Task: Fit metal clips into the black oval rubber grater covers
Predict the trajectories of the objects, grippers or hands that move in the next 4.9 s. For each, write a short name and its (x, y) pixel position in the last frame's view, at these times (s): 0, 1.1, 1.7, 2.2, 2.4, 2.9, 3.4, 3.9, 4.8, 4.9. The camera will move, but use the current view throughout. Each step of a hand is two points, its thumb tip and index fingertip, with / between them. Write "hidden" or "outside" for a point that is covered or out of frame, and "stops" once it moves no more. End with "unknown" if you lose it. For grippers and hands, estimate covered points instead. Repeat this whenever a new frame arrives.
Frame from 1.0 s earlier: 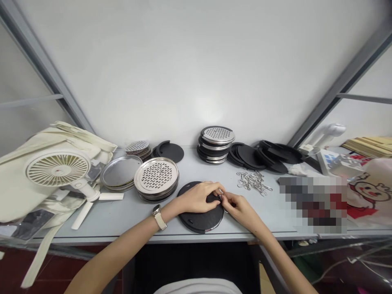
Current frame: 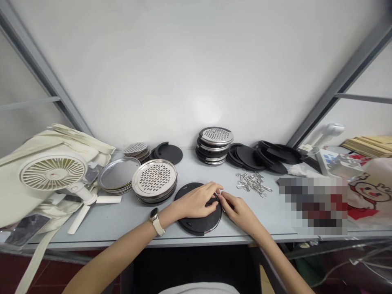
left hand: (216, 203)/(225, 193) (216, 200)/(219, 197) stops
right hand: (220, 197)/(222, 207) (220, 197)/(224, 208) (220, 198)/(227, 209) (221, 198)/(228, 209) (221, 198)/(228, 209) (222, 200)/(230, 208) (221, 199)/(231, 210) (221, 199)/(229, 210) (220, 198)/(226, 209) (220, 198)/(226, 209)

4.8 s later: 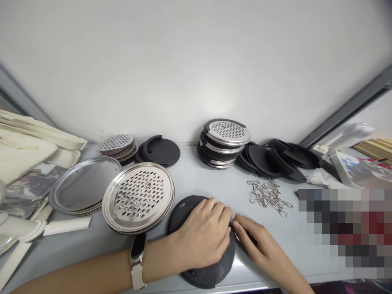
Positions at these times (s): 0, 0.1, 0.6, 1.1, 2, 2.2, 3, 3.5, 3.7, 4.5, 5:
small metal clip: (232, 223) (233, 223) (234, 233) (236, 233) (234, 235) (235, 235) (234, 230) (233, 233) (234, 234) (233, 234) (233, 230)

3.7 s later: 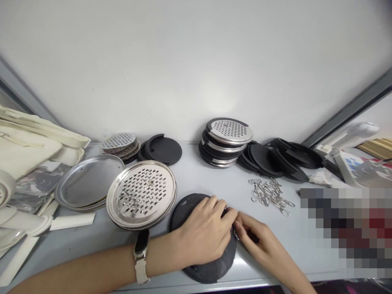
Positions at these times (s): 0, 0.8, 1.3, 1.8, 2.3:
right hand: (234, 223)/(238, 236) (234, 223)/(244, 238) (236, 224)/(248, 239) (233, 222)/(243, 237) (235, 223)/(243, 238)

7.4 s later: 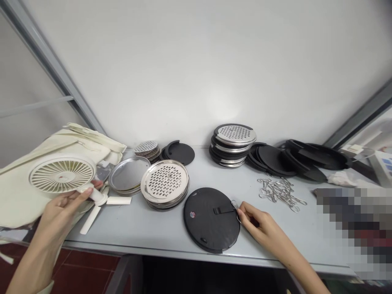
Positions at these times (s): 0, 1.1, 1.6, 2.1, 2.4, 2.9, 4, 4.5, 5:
left hand: (99, 188)/(97, 183) (101, 192)/(97, 184) (105, 190)/(103, 186) (123, 205)/(90, 196) (198, 263)/(211, 241) (225, 250)/(236, 226) (226, 251)/(235, 229) stops

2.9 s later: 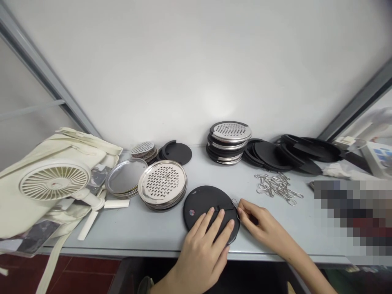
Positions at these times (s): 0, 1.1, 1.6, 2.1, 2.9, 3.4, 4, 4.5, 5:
right hand: (238, 209)/(246, 221) (239, 208)/(245, 219) (238, 208)/(246, 220) (240, 208)/(243, 215) (241, 206)/(241, 210) (240, 208)/(231, 198) (237, 210)/(233, 204) (237, 210)/(234, 206) (237, 211)/(234, 208)

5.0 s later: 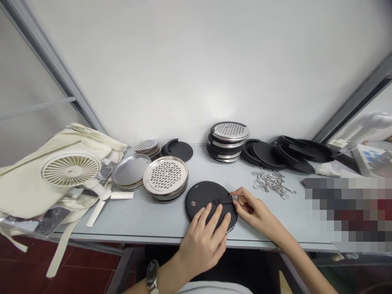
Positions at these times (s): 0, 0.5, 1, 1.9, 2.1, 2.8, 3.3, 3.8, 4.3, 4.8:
small metal clip: (233, 197) (234, 198) (234, 198) (237, 194) (237, 192) (242, 190) (231, 196) (235, 196) stops
right hand: (234, 201)/(232, 200) (235, 201)/(233, 201) (236, 200)/(235, 201) (240, 195)/(239, 198) (242, 193)/(240, 197) (243, 192)/(243, 194) (236, 197)/(234, 198) (236, 199)/(233, 195) (236, 200)/(235, 197) (236, 200)/(236, 198)

